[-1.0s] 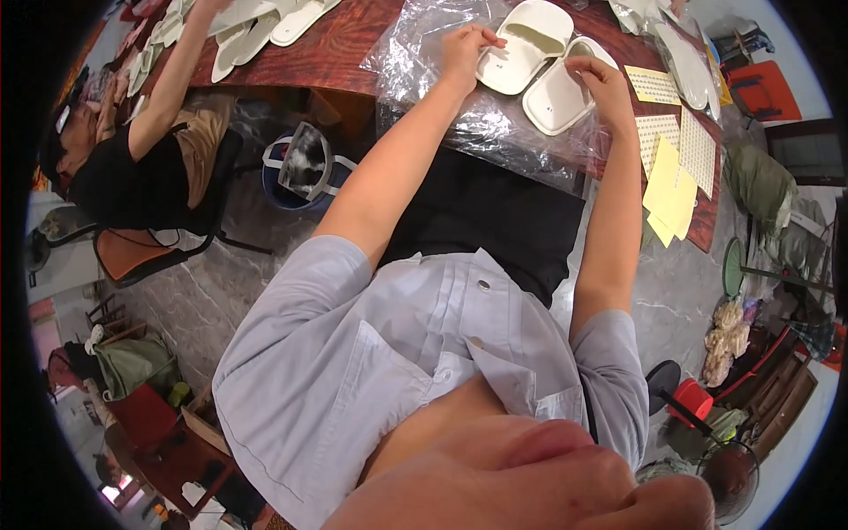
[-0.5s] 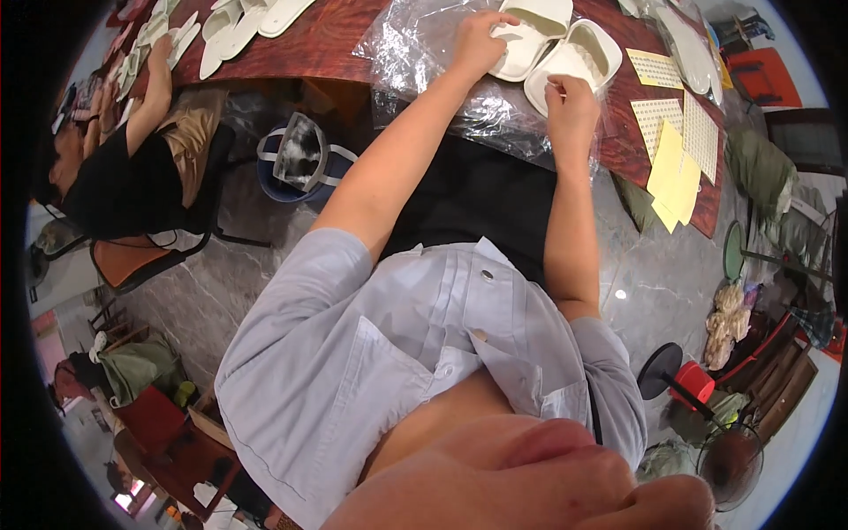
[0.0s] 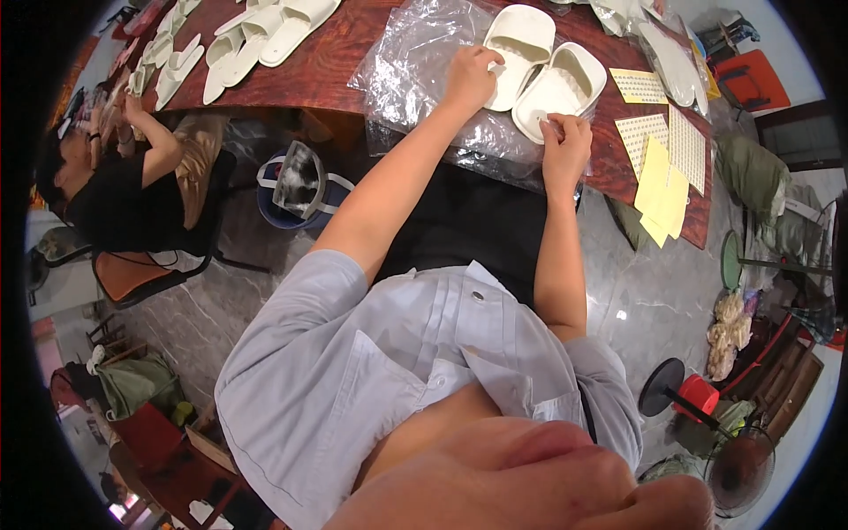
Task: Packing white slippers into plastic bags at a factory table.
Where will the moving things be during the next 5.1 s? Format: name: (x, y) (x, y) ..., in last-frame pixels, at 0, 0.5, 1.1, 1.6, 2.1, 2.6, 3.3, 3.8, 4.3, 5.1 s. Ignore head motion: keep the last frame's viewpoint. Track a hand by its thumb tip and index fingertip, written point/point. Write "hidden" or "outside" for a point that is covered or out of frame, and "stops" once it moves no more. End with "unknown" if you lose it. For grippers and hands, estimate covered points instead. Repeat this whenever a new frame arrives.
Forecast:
pair of white slippers: (541, 74) (538, 77) (536, 76) (536, 74) (539, 74) (538, 78) (546, 78) (532, 46) (285, 19) (280, 24)
left hand: (488, 71)/(500, 64) (492, 69)/(502, 63) (526, 139)/(538, 116) (525, 139)/(532, 113) (522, 139)/(530, 112) (522, 137)/(531, 112) (552, 103)/(552, 82) (563, 49)/(549, 38) outside (558, 106)/(565, 86)
right hand: (543, 128)/(551, 121) (545, 124)/(549, 121) (543, 123)/(545, 120) (544, 124)/(549, 120) (541, 119)/(547, 118) (563, 119)/(562, 120) (562, 123)/(570, 120) (567, 123)/(575, 111) (571, 128)/(576, 113) (557, 123)/(564, 109)

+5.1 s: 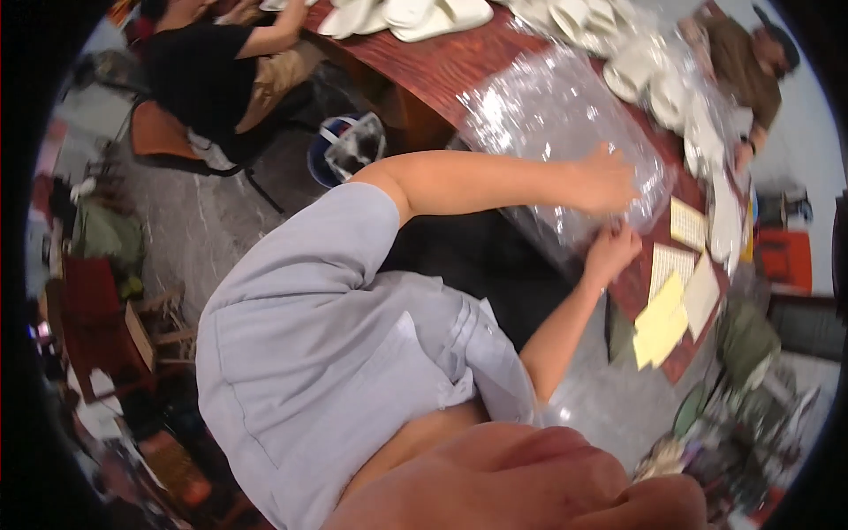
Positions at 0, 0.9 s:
left hand: (620, 218)/(635, 205) (596, 150)/(596, 108)
right hand: (609, 230)/(621, 222) (589, 185)/(609, 157)

